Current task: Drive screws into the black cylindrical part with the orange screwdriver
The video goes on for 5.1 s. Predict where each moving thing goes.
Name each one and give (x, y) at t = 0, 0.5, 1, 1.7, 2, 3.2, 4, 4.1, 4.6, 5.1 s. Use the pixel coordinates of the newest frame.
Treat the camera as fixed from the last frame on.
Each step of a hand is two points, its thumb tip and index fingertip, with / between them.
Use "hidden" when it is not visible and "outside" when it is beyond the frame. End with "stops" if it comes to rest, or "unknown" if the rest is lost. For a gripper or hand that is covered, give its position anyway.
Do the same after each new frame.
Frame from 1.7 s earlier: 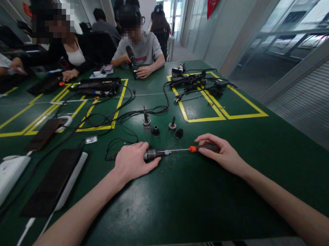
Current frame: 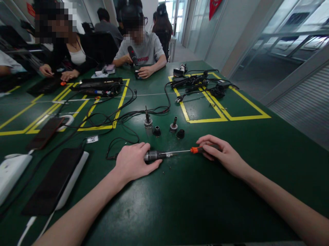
left hand: (160, 159)/(146, 158) (159, 160)/(146, 157) (159, 159)/(147, 157) (159, 159)/(146, 157) (158, 160)/(146, 157) (159, 158)/(147, 156) (158, 160)/(148, 156) (158, 161)/(149, 156) (158, 159)/(158, 148) (159, 159)/(157, 153)
right hand: (200, 145)/(196, 146) (199, 147)/(197, 145) (198, 148)/(195, 147) (195, 153)/(193, 149) (197, 147)/(192, 150) (193, 149)/(189, 148) (194, 150)/(191, 147) (194, 151)/(192, 148) (194, 153)/(191, 151) (195, 153)/(190, 153)

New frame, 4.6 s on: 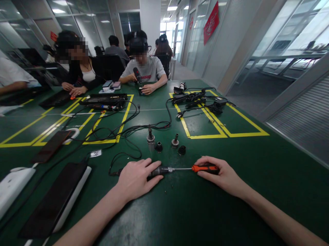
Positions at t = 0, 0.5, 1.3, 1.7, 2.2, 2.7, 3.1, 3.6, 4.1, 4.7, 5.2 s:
black cylindrical part with cord: (148, 172) (150, 172) (150, 173) (151, 173) (152, 175) (151, 177) (151, 178) (152, 175) (151, 174) stops
left hand: (160, 176)/(160, 164) (161, 177)/(159, 169) (162, 178)/(159, 169) (162, 178)/(159, 170) (164, 180)/(163, 168) (165, 182)/(163, 172) (165, 183)/(164, 172) (165, 181)/(163, 172) stops

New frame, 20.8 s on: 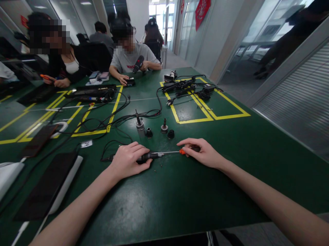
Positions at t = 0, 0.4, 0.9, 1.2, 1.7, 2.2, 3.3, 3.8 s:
right hand: (181, 149)/(176, 147) (181, 149)/(176, 148) (182, 147)/(177, 145) (182, 149)/(178, 142) (183, 149)/(179, 143) (182, 150)/(178, 144) (184, 148)/(178, 144) (184, 149)/(180, 141)

